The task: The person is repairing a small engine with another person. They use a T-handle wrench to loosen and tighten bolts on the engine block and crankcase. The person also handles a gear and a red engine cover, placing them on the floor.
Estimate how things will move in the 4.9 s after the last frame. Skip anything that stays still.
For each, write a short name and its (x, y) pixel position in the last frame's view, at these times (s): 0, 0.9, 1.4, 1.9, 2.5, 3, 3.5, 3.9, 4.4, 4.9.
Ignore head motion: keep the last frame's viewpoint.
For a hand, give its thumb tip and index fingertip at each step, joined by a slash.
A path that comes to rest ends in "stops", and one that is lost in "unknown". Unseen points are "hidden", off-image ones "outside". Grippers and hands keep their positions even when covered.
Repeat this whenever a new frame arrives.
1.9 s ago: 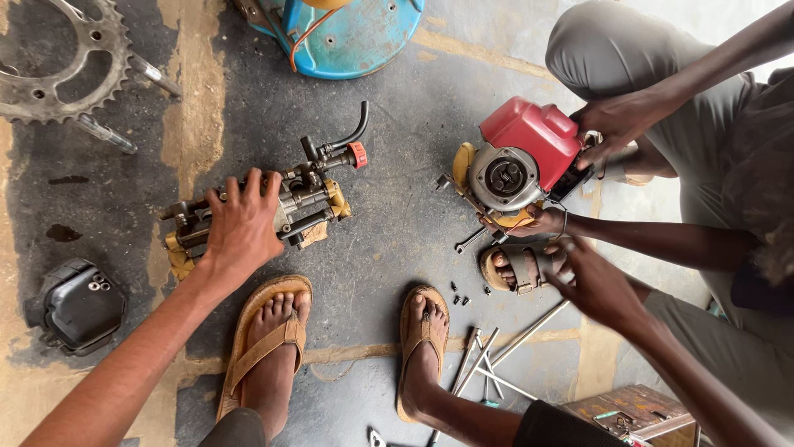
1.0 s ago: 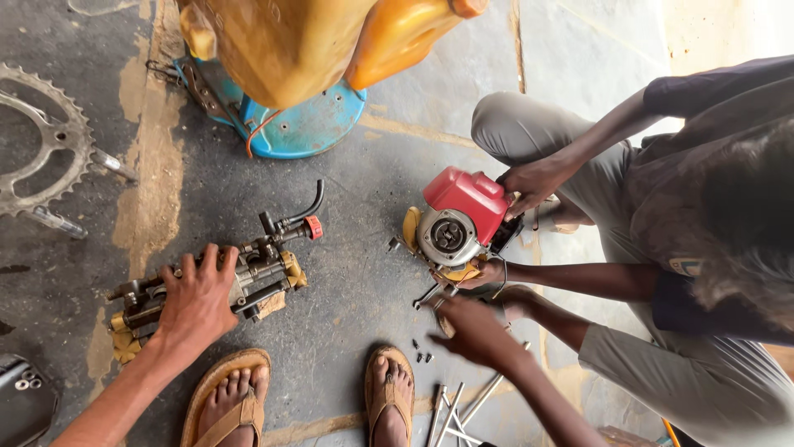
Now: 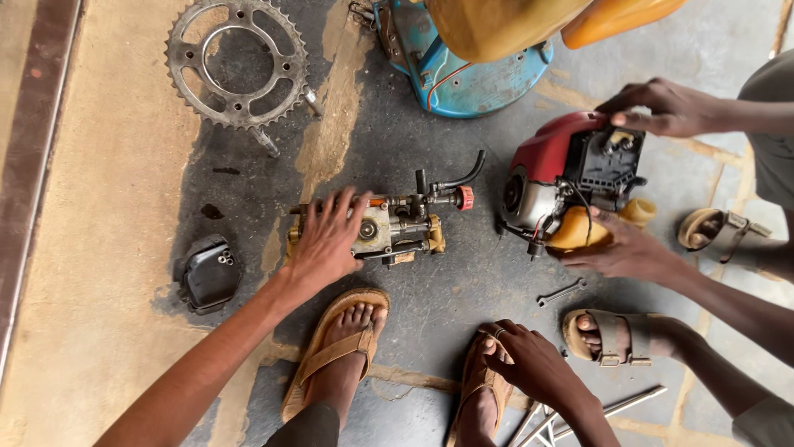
metal pump and crankcase assembly with hose and red knob: (370, 230) (363, 224) (419, 315) (590, 342) (425, 277) (402, 265) (453, 272) (453, 272) (436, 188) (424, 189)
steel sprocket gear with bolt legs: (237, 61) (237, 61) (249, 89) (363, 228) (431, 220) stops
steel T-handle wrench: (555, 426) (555, 426) (555, 426) (555, 426) (555, 426) (555, 426) (555, 426) (555, 426) (555, 426) (595, 425)
left hand: (358, 266)/(363, 191) (256, 137)/(240, 85) (301, 153)/(271, 149) (380, 301)/(370, 284) (343, 281)/(337, 216) (329, 272)/(337, 228) (317, 281)/(333, 180) (460, 230)/(461, 152) (442, 141)/(403, 91) (425, 146)/(392, 102)
right hand: (482, 360)/(478, 323) (397, 247)/(379, 188) (429, 375)/(451, 309) (566, 416)/(575, 371) (446, 326)/(487, 243) (449, 318)/(449, 268) (561, 384)/(575, 361) (509, 412)/(520, 390) (492, 416)/(510, 399) (520, 383)/(539, 369)

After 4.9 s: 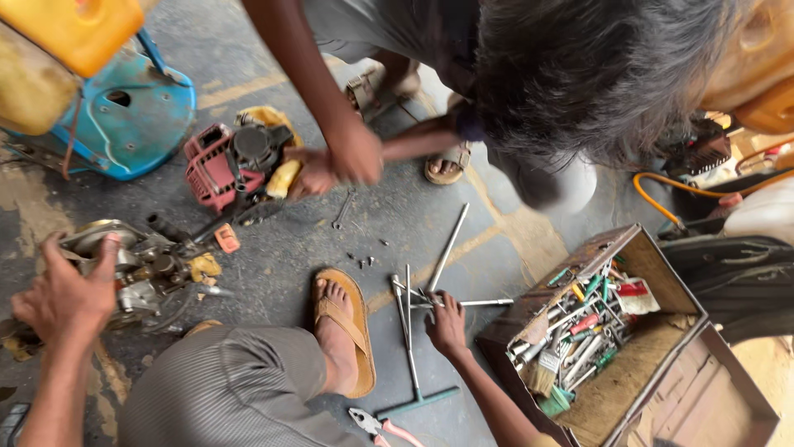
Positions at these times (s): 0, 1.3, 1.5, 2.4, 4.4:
metal pump and crankcase assembly with hose and red knob: (122, 281) (121, 281) (119, 274) (101, 294) (123, 283)
steel T-handle wrench: (453, 303) (423, 302) (442, 268) outside (14, 272)
left hand: (110, 246)/(53, 241) (124, 225)/(66, 224) (127, 227)/(86, 225) (153, 236)/(75, 220) (170, 270)/(135, 237)
right hand: (427, 316)/(430, 292) (406, 319)/(395, 304) (440, 275)/(425, 244) outside outside

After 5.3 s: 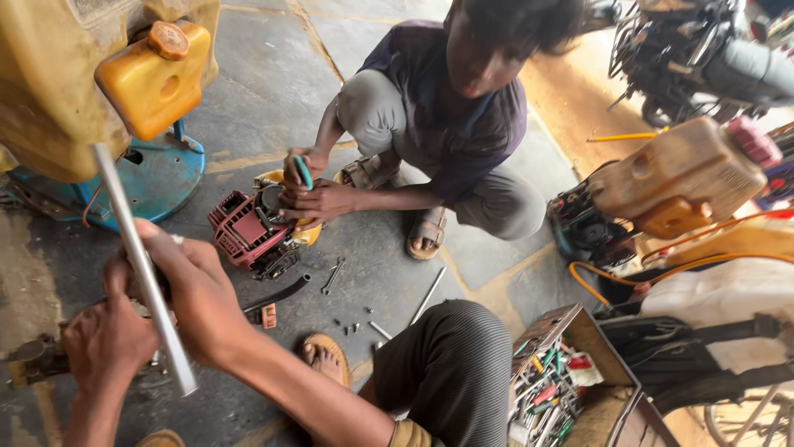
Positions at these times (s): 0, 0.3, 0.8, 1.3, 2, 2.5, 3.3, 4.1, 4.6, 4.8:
metal pump and crankcase assembly with hose and red knob: (130, 341) (136, 338) (143, 339) (149, 341) (174, 319) stops
steel T-handle wrench: (145, 276) (148, 277) (154, 275) (122, 262) (138, 288) (161, 296) (149, 323) (160, 320) (146, 298) (151, 296)
left hand: (174, 312)/(116, 287) (168, 315)/(121, 297) (178, 314)/(124, 302) (189, 312)/(127, 292) (204, 296)/(137, 266) (206, 292)/(136, 264) (208, 294)/(137, 265) (212, 293)/(144, 263) stops
right hand: (144, 239)/(125, 278) (119, 283)/(115, 288) (178, 305)/(139, 264) (150, 273)/(125, 268) (134, 284)/(129, 247) (156, 254)/(145, 275) (159, 278)/(141, 318) (141, 253)/(135, 306) (195, 255)/(139, 288) (200, 252)/(163, 298)

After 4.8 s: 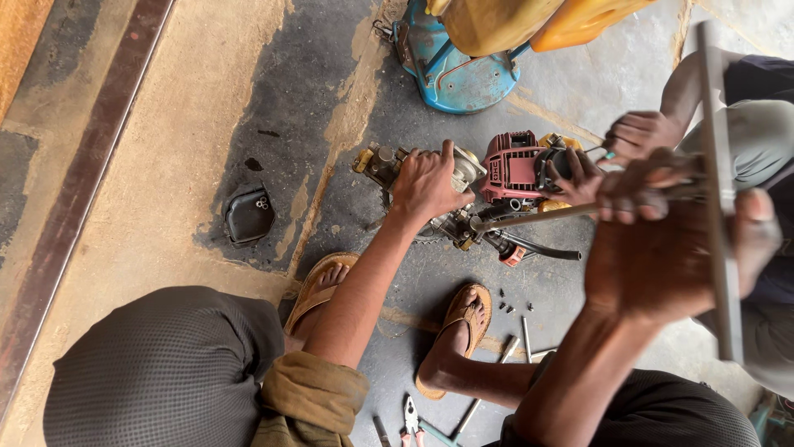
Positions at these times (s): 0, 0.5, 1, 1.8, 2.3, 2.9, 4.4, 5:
steel T-handle wrench: (633, 201) (603, 165) (609, 157) (625, 147) (622, 161) (617, 150) (624, 139) (628, 159)
left hand: (471, 198)/(445, 137) (473, 199)/(447, 137) (474, 201)/(448, 141) (472, 204)/(449, 141) (469, 201)/(445, 147) (469, 203)/(447, 148) (454, 197)/(431, 151) (459, 200)/(434, 151)
right hand: (756, 210)/(661, 214) (698, 156)/(641, 158) (702, 112)/(675, 134) (636, 108)/(634, 121) (636, 136)/(641, 136) (640, 146)/(650, 133) (607, 87)/(620, 97) (579, 122)/(621, 159)

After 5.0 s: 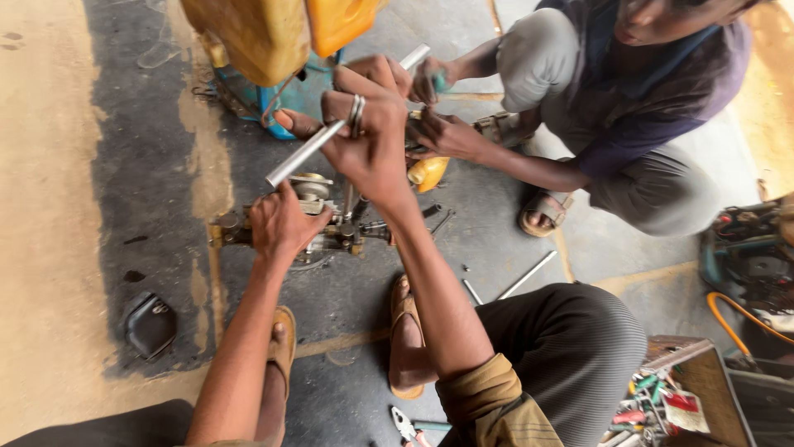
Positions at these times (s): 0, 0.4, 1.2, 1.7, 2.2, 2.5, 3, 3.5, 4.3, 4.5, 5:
steel T-handle wrench: (350, 130) (344, 141) (371, 140) (376, 122) (355, 153) (356, 123) (344, 162) (321, 156) (329, 149) (330, 161) (323, 145)
right hand: (282, 123)/(345, 133) (279, 142)/(337, 146) (373, 106)/(359, 67) (402, 88)/(366, 56) (372, 110)/(369, 125) (361, 64)/(379, 65) (299, 99)/(288, 95) (287, 112)/(301, 119) (299, 67)/(272, 38) (310, 75)/(259, 38) (283, 109)/(272, 111)

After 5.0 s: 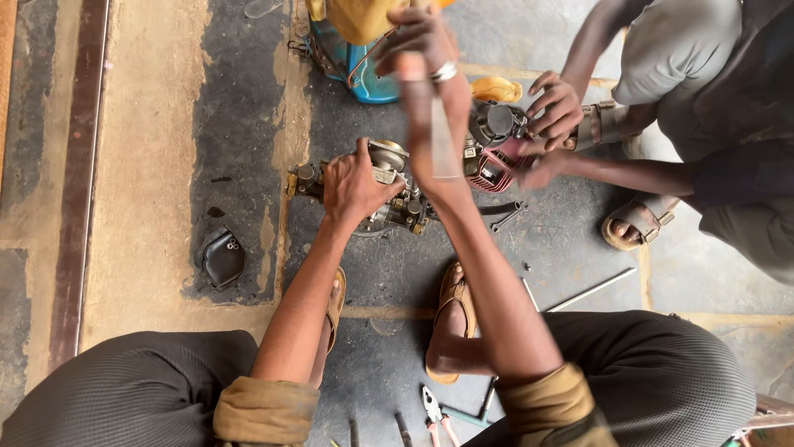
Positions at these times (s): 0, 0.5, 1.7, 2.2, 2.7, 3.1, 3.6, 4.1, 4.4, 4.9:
steel T-handle wrench: (434, 106) (442, 96) (478, 87) (459, 95) (459, 94) (480, 115) (487, 113) (547, 105) (577, 108) (575, 121)
left hand: (402, 181)/(363, 137) (404, 184)/(370, 140) (403, 180)/(360, 130) (404, 180)/(363, 130) (396, 189)/(414, 176) (391, 196)/(409, 191) (394, 203)/(413, 198) (409, 198)/(417, 192) (404, 160)/(405, 156) (403, 210)/(391, 197)
right hand: (403, 60)/(388, 62) (457, 48)/(429, 74) (421, 76)/(441, 41) (470, 72)/(442, 96) (477, 73)/(446, 71) (508, 70)/(466, 87) (506, 43)/(477, 114) (574, 37)/(537, 79) (616, 34)/(572, 40) (615, 47)/(570, 71)

